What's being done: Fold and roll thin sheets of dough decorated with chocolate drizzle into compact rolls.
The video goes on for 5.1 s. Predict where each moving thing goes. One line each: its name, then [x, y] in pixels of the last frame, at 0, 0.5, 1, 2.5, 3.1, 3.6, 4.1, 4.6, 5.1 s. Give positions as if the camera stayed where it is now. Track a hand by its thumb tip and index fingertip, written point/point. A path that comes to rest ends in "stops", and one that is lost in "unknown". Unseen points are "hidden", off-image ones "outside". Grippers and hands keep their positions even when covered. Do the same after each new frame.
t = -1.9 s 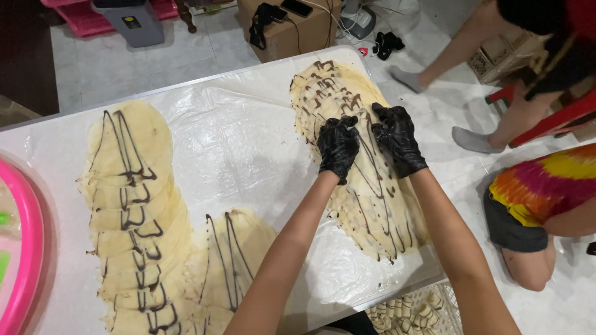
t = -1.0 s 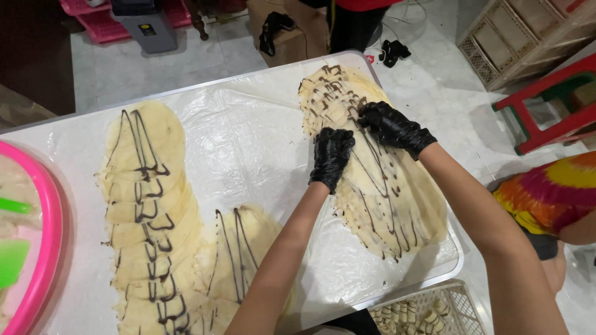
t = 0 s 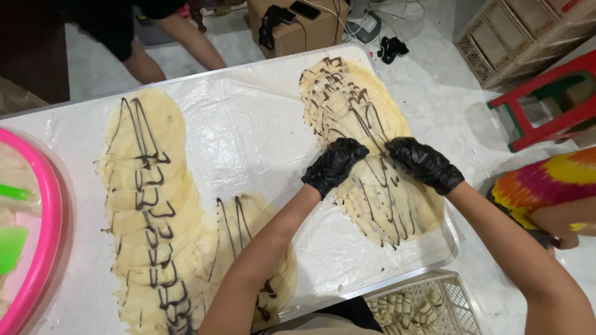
thin chocolate-drizzled dough sheet: [375, 169] [387, 193] [409, 242] [237, 219] stops
thin chocolate-drizzled dough sheet: [366, 125] [366, 125] [366, 125] [366, 125] [366, 125] [366, 125] [368, 143] [366, 141] [363, 150]
left hand: [366, 155]/[366, 146] [384, 205]/[384, 187] [377, 215]/[390, 198] [204, 263]/[227, 255] [344, 129]/[338, 108] [353, 115]/[347, 99] [355, 110]/[350, 98] [353, 116]/[357, 106] [341, 125]/[345, 118]
right hand: [394, 162]/[389, 148] [413, 222]/[404, 203] [444, 214]/[413, 194] [293, 285]/[284, 268] [366, 122]/[369, 98] [356, 110]/[359, 92] [365, 110]/[363, 94] [373, 112]/[369, 102] [381, 135]/[377, 131]

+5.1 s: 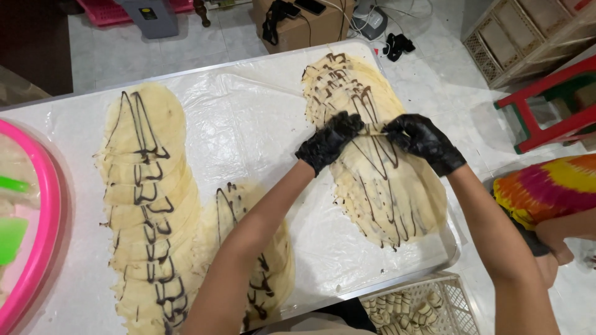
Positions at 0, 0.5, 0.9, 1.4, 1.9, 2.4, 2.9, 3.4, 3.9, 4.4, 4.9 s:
thin chocolate-drizzled dough sheet: [372, 149] [385, 202] [366, 296] [237, 162] [238, 207] stops
thin chocolate-drizzled dough sheet: [361, 106] [361, 106] [361, 106] [361, 106] [361, 106] [361, 106] [361, 106] [359, 137] [374, 162] [395, 221] [344, 296]
left hand: [349, 123]/[353, 116] [358, 226]/[371, 213] [335, 266]/[356, 244] [222, 168]/[227, 151] [230, 248]/[244, 231] [362, 120]/[352, 95] [365, 111]/[354, 96] [359, 113]/[354, 98] [362, 158]/[365, 140] [380, 208]/[389, 209] [347, 257]/[363, 232]
right hand: [391, 133]/[386, 130] [406, 235]/[402, 230] [416, 248]/[398, 229] [270, 163]/[262, 137] [329, 260]/[324, 252] [375, 110]/[371, 92] [365, 108]/[359, 86] [367, 122]/[365, 99] [396, 174]/[389, 158] [412, 233]/[410, 219] [385, 236]/[372, 212]

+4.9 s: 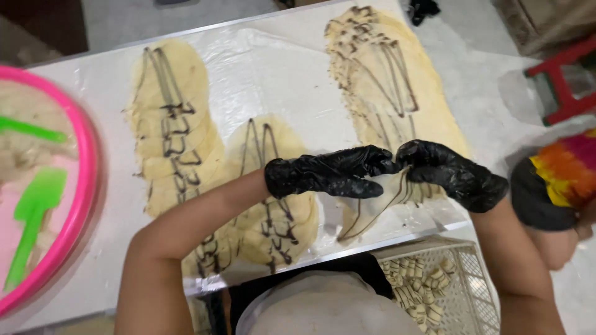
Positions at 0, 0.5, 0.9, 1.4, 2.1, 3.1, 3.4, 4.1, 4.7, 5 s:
thin chocolate-drizzled dough sheet: [384, 201] [274, 156] [259, 144] [261, 134] stops
thin chocolate-drizzled dough sheet: [386, 82] [386, 82] [386, 82] [386, 82] [386, 82] [386, 82] [394, 82] [408, 96] [405, 170] [316, 164]
left hand: [376, 189]/[394, 164] [238, 130]/[252, 91] [240, 141]/[248, 122] [303, 124]/[310, 108] [383, 55]/[368, 41] [376, 64]/[366, 48] [376, 62]/[367, 40] [369, 92]/[390, 94] [378, 171]/[384, 167] [284, 131]/[299, 120]
right hand: [411, 178]/[399, 155] [312, 110]/[299, 84] [286, 132]/[275, 115] [383, 109]/[381, 88] [390, 59]/[391, 30] [377, 68]/[371, 40] [385, 52]/[383, 38] [428, 86]/[414, 73] [435, 174]/[429, 160] [354, 123]/[345, 109]

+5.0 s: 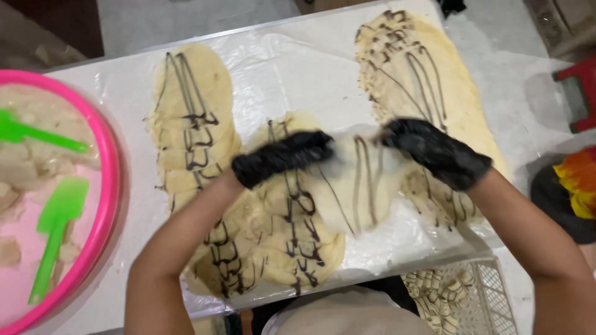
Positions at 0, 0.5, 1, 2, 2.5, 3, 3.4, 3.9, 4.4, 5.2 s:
thin chocolate-drizzled dough sheet: [359, 181] [293, 137] [294, 131] [294, 131] [294, 131] [294, 131] [294, 131] [294, 131] hidden hidden
thin chocolate-drizzled dough sheet: [412, 88] [412, 88] [412, 88] [426, 90] [428, 105] [452, 172] [395, 208] [282, 67] [299, 116] [298, 110]
left hand: [324, 144]/[336, 131] [265, 167]/[280, 157] [384, 73]/[383, 50] [411, 60]/[409, 49] [399, 94]/[413, 73] [422, 180]/[442, 170] [367, 171]/[384, 152] [252, 102]/[263, 74] [299, 114]/[303, 107] [310, 73]/[311, 58]
right hand: [398, 137]/[386, 121] [316, 162]/[305, 146] [439, 57]/[438, 33] [409, 58]/[407, 29] [461, 81]/[443, 71] [474, 193]/[462, 174] [427, 172]/[406, 147] [321, 66]/[319, 38] [400, 98]/[399, 80] [324, 107]/[326, 89]

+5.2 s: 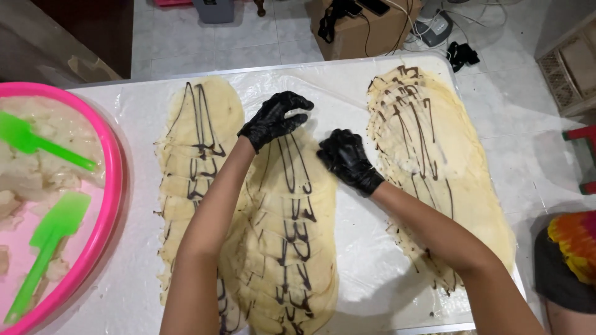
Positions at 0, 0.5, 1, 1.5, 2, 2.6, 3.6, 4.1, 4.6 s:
thin chocolate-drizzled dough sheet: [419, 140] [419, 140] [419, 140] [419, 140] [424, 145] [416, 145] [397, 271] [280, 87] [291, 146]
left hand: [309, 119]/[312, 107] [304, 115]/[305, 107] [326, 121]/[332, 113] [412, 120]/[407, 99] [408, 116]/[399, 108] [389, 123]/[392, 108] [360, 229]/[375, 204] [266, 98]/[266, 83] [287, 168]/[292, 155]
right hand: [319, 153]/[322, 136] [315, 154]/[314, 133] [345, 142]/[346, 116] [427, 127]/[425, 101] [415, 125]/[413, 100] [424, 126]/[423, 114] [468, 256]/[429, 218] [308, 91]/[301, 68] [381, 174]/[366, 173]

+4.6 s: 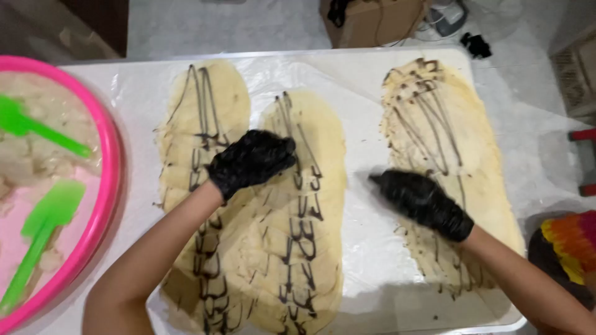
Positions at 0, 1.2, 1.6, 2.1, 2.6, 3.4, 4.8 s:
thin chocolate-drizzled dough sheet: [430, 130] [430, 130] [440, 138] [436, 143] [457, 185] [344, 178] [297, 120]
left hand: [297, 164]/[303, 151] [420, 106]/[413, 89] [422, 99]/[419, 89] [405, 118]/[409, 99] [419, 188]/[444, 189] [291, 159]/[318, 131] [425, 100]/[424, 76]
right hand: [397, 176]/[380, 173] [436, 105]/[435, 83] [433, 103]/[433, 82] [452, 128]/[444, 113] [479, 204]/[467, 193] [368, 171]/[365, 120] [442, 102]/[439, 78]

